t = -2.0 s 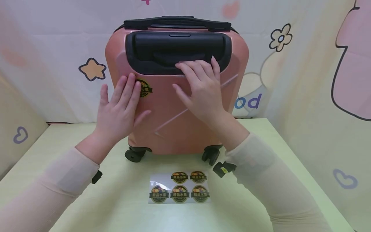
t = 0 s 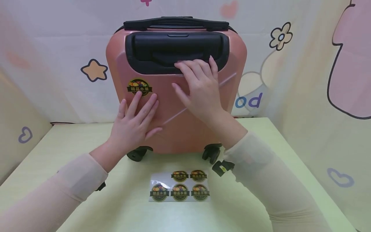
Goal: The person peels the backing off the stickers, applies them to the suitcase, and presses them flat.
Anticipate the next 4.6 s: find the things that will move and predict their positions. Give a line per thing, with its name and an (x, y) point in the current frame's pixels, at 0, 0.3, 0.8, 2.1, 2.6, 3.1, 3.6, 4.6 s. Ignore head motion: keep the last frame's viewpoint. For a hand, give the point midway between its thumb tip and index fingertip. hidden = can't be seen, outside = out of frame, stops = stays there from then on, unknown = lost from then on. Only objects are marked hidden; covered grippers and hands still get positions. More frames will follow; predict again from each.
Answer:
white sticker backing sheet: (180, 186) (180, 186) (180, 186) (179, 182) (184, 180) (185, 180) (185, 177) (184, 172)
round black and gold fruit sticker: (159, 192) (159, 192) (159, 192) (163, 188) (166, 186) (168, 184) (167, 178) (170, 174)
left hand: (163, 114) (172, 143) (156, 171) (159, 188) (164, 186) (166, 185) (165, 179) (169, 174)
right hand: (177, 76) (178, 77) (177, 108) (177, 180) (171, 184) (169, 186) (167, 182) (169, 177)

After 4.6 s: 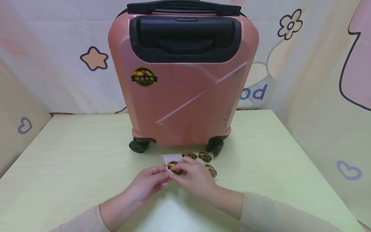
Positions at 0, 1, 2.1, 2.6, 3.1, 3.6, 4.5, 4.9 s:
white sticker backing sheet: (189, 166) (186, 163) (185, 163) (184, 163) (182, 171) (180, 173) stops
round black and gold fruit sticker: (174, 168) (174, 166) (178, 165) (180, 160) (182, 160) (181, 160) (184, 149) (179, 145)
left hand: (174, 167) (174, 167) (170, 168) (167, 170) (161, 174) (153, 167) (179, 152) (174, 150)
right hand: (173, 170) (173, 170) (181, 161) (186, 156) (188, 156) (186, 156) (186, 154) (191, 145)

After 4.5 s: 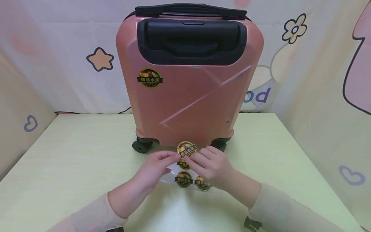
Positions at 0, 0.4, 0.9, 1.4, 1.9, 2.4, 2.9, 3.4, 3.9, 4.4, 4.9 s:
round black and gold fruit sticker: (187, 150) (182, 146) (180, 144) (190, 121) (191, 96) (191, 84) (189, 82) stops
left hand: (182, 153) (177, 151) (174, 146) (167, 106) (180, 83) (182, 78) (184, 77) (184, 75) (183, 72) (182, 69) (185, 72)
right hand: (189, 155) (194, 146) (192, 146) (202, 125) (205, 103) (204, 91) (201, 89) stops

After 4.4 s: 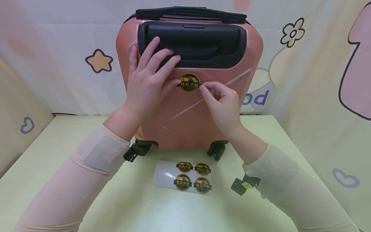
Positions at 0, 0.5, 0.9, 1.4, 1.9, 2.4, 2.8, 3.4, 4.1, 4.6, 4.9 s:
left hand: (183, 72) (185, 75) (186, 77) (184, 68) (181, 67) (186, 90) (188, 98) (193, 100) (197, 116) (200, 93) (202, 98)
right hand: (201, 90) (201, 90) (201, 89) (201, 89) (205, 87) (203, 68) stops

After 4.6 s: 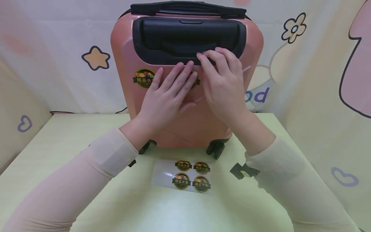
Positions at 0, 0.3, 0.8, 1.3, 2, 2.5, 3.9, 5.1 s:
left hand: (198, 91) (201, 96) (204, 94) (202, 98) (200, 97) (198, 104) (190, 109) (188, 106)

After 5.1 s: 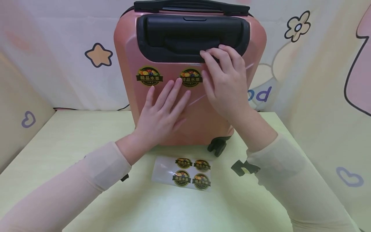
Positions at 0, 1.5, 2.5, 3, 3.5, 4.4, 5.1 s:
left hand: (190, 104) (201, 99) (193, 112) (191, 139) (177, 157) (170, 179) (174, 185)

